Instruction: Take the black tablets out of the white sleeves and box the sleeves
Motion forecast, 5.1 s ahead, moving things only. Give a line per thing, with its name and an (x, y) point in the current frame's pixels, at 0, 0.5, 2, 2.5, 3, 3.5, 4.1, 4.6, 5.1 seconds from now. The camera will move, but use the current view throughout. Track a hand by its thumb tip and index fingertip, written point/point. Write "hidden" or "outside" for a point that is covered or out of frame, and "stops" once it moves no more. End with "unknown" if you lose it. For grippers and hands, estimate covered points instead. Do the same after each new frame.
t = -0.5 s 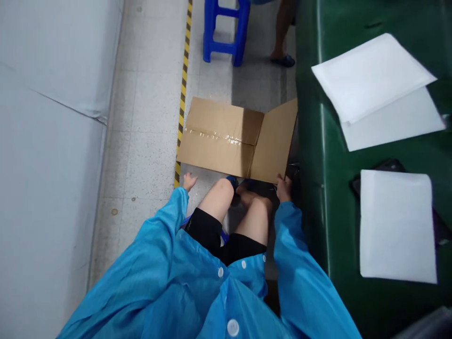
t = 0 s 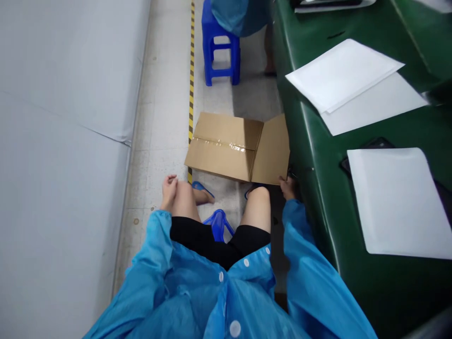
brown cardboard box: (234, 150) (228, 154) (211, 153) (220, 168) (225, 160) (221, 156) (214, 160) (219, 169) (214, 157)
left hand: (179, 180)/(179, 178) (202, 180)/(201, 177) (190, 184)/(190, 191) (211, 205)/(209, 206) (220, 183)/(222, 184) (213, 182)/(214, 184) (180, 177)/(168, 171) (186, 181)/(183, 174) (190, 184)/(189, 178)

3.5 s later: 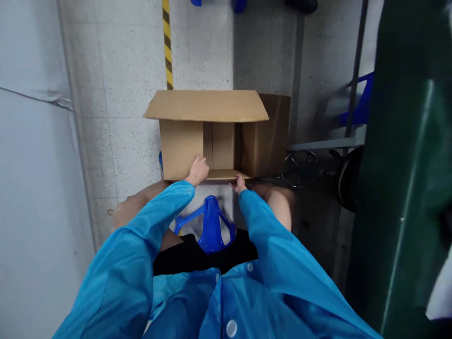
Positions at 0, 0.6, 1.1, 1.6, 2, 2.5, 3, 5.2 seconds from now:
brown cardboard box: (215, 137) (208, 141) (218, 154) (214, 140) (221, 141) (213, 147) (206, 136) (203, 132)
left hand: (206, 171)/(207, 172) (160, 165)/(141, 155) (169, 167)/(163, 157) (175, 171)/(173, 161) (177, 168)/(172, 160) (174, 166)/(170, 163) (205, 184)/(207, 168) outside
right hand: (235, 175)/(234, 174) (236, 178)/(236, 178) (226, 166)/(227, 161) (220, 116)/(225, 97) (217, 97)/(224, 93) (210, 110)/(211, 106) (246, 243)/(246, 245) unknown

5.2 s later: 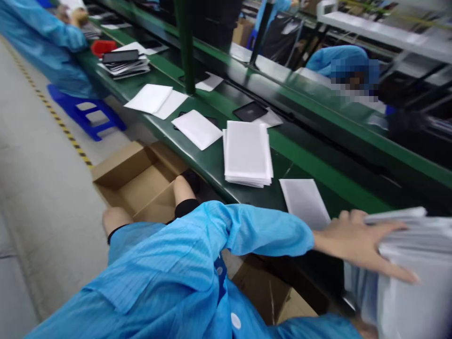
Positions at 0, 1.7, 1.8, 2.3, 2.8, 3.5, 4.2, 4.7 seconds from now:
stack of white sleeves: (403, 273) (139, 199) (134, 203) (122, 207) (127, 202) stops
stack of white sleeves: (247, 153) (247, 153) (247, 153) (247, 153) (247, 153) (247, 153) (249, 153) (267, 179)
left hand: (413, 280)/(409, 220) (141, 206)/(142, 210) (142, 208)/(142, 210) (139, 207)/(132, 205) (140, 202)/(132, 202) (155, 188)/(155, 185) (240, 127)/(240, 120) (250, 160)/(253, 157)

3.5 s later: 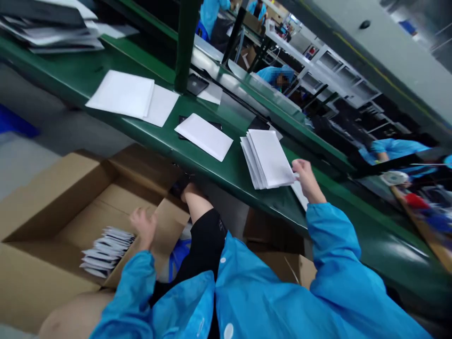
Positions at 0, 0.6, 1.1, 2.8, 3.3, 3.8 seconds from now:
stack of white sleeves: (268, 159) (269, 158) (293, 179) hidden (91, 191) (126, 171)
left hand: (149, 215)/(144, 210) (262, 133)/(253, 125) (271, 164)/(267, 160) unknown
right hand: (292, 159)/(298, 160) (290, 186)/(288, 186) (304, 194)/(301, 185) unknown

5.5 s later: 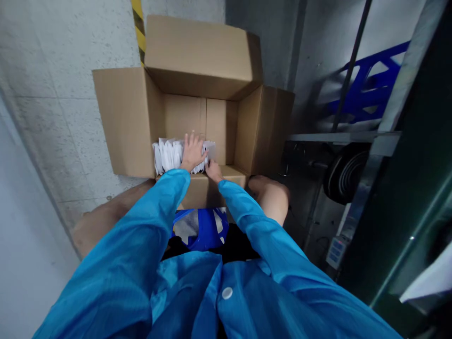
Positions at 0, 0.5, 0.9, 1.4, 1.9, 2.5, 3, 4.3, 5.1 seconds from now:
black tablet: hidden hidden (407, 303) (407, 303) (407, 303) (407, 303) (407, 303) (362, 264) (357, 265)
white sleeve: hidden hidden (402, 324) (402, 324) (402, 324) (402, 324) outside outside (416, 265)
left hand: (206, 151)/(201, 140) (206, 162)/(207, 151) (218, 191)/(222, 187) (235, 221)/(235, 215) (253, 244)/(250, 235) outside outside outside outside
right hand: (205, 164)/(206, 163) (206, 168)/(212, 170) (279, 257)/(270, 252) outside (345, 334)/(343, 325) outside (403, 337)/outside outside/(419, 334) outside

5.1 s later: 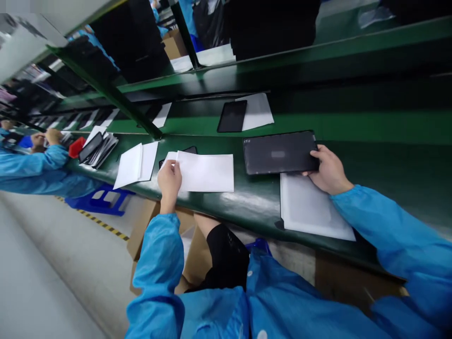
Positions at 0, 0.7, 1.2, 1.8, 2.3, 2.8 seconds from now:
black tablet: (280, 153) (276, 152) (268, 155) (269, 164) hidden hidden
white sleeve: (203, 172) (204, 170) (208, 172) (244, 159) (286, 157) (299, 168)
left hand: (178, 164)/(177, 165) (222, 176)/(225, 176) (224, 173)/(224, 176) (253, 164)/(251, 167) (284, 152)/(281, 155) (245, 136)/(248, 130)
right hand: (307, 153)/(313, 149) (300, 157)/(306, 152) (287, 164)/(297, 156) (281, 175)/(284, 166) (294, 160)/(305, 158) (332, 177)/(338, 168)

